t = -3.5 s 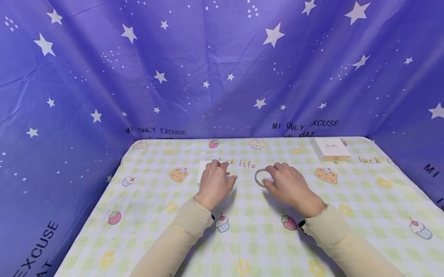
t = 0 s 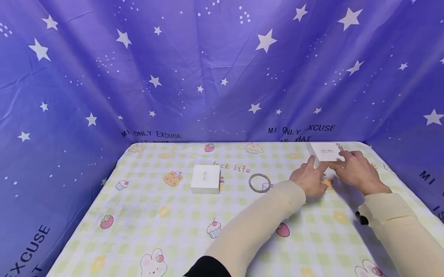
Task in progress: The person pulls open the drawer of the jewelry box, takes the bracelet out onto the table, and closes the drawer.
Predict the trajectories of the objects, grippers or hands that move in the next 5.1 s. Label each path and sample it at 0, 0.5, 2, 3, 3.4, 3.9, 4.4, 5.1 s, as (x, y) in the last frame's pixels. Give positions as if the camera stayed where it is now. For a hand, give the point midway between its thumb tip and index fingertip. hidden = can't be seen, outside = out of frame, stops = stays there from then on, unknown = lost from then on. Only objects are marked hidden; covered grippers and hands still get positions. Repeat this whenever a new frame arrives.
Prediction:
right hand: (343, 158) (342, 156) (341, 163) (341, 164) (341, 165) stops

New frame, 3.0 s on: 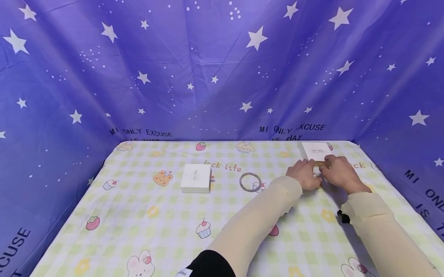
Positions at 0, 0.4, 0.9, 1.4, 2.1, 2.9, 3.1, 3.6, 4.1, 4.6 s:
white square jewelry box: (316, 152) (316, 153) (316, 155) (316, 156) (316, 157) (316, 158) (316, 159) (314, 160) (313, 163) (312, 164)
left hand: (324, 172) (324, 173) (324, 172) (322, 171) (322, 173) (322, 175) (323, 175) (321, 178) (320, 179) (319, 181)
right hand: (331, 163) (330, 164) (330, 165) (329, 166) (329, 167) (330, 167) (329, 169) (328, 172) stops

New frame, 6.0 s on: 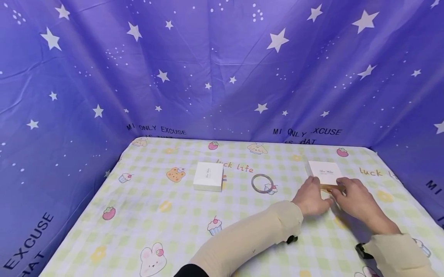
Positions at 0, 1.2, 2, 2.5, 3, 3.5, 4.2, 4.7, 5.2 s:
white square jewelry box: (325, 174) (324, 177) (326, 178) (326, 178) (325, 181) (324, 184) (323, 188) (321, 189) (320, 194)
left hand: (332, 192) (329, 189) (322, 170) (322, 173) (321, 177) (321, 183) (320, 191) (319, 194) (315, 193)
right hand: (341, 185) (343, 185) (346, 183) (345, 183) (344, 185) (342, 190) (342, 195) (338, 194) (337, 195)

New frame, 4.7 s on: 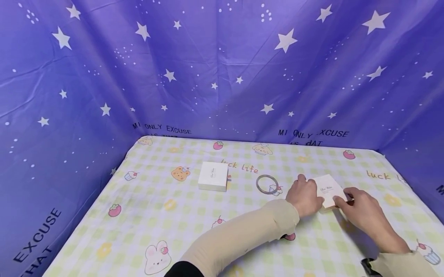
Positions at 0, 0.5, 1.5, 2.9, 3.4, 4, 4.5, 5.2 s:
white square jewelry box: (327, 192) (326, 196) (325, 201) (321, 206) (319, 208) (317, 210) (314, 211) (311, 214)
left hand: (325, 196) (322, 195) (317, 198) (312, 205) (310, 207) (308, 210) (306, 212) (303, 213)
right hand: (345, 197) (343, 198) (339, 200) (333, 204) (330, 205) (330, 210) (326, 211) (322, 209)

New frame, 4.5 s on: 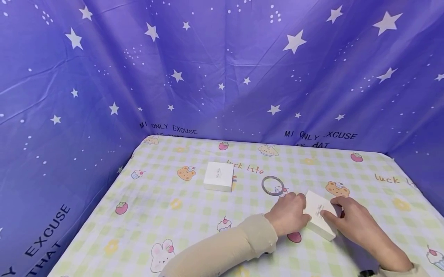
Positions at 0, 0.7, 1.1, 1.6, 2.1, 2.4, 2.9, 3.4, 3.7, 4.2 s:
white square jewelry box: (321, 214) (318, 216) (315, 217) (310, 216) (307, 217) (304, 216) (299, 217) (295, 216) (293, 216) (290, 217)
left hand: (312, 214) (309, 216) (307, 216) (302, 218) (299, 219) (297, 219) (292, 220) (288, 220) (287, 220) (282, 221)
right hand: (333, 214) (329, 212) (325, 212) (320, 211) (316, 211) (314, 211) (310, 211) (306, 210) (304, 210) (300, 210)

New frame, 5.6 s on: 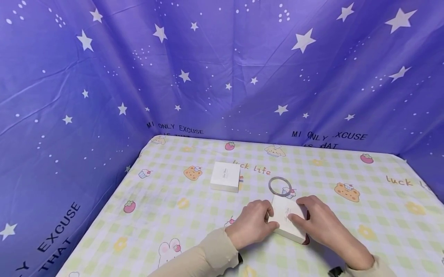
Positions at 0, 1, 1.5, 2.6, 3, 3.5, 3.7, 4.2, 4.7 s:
white square jewelry box: (289, 218) (281, 216) (277, 216) (269, 215) (266, 214) (263, 214) (262, 213) (258, 213) (255, 213)
left hand: (281, 223) (274, 222) (270, 222) (261, 221) (260, 222) (256, 221) (255, 221) (251, 220) (248, 220)
right hand: (299, 211) (291, 210) (287, 209) (279, 207) (277, 207) (273, 206) (272, 205) (269, 205) (266, 204)

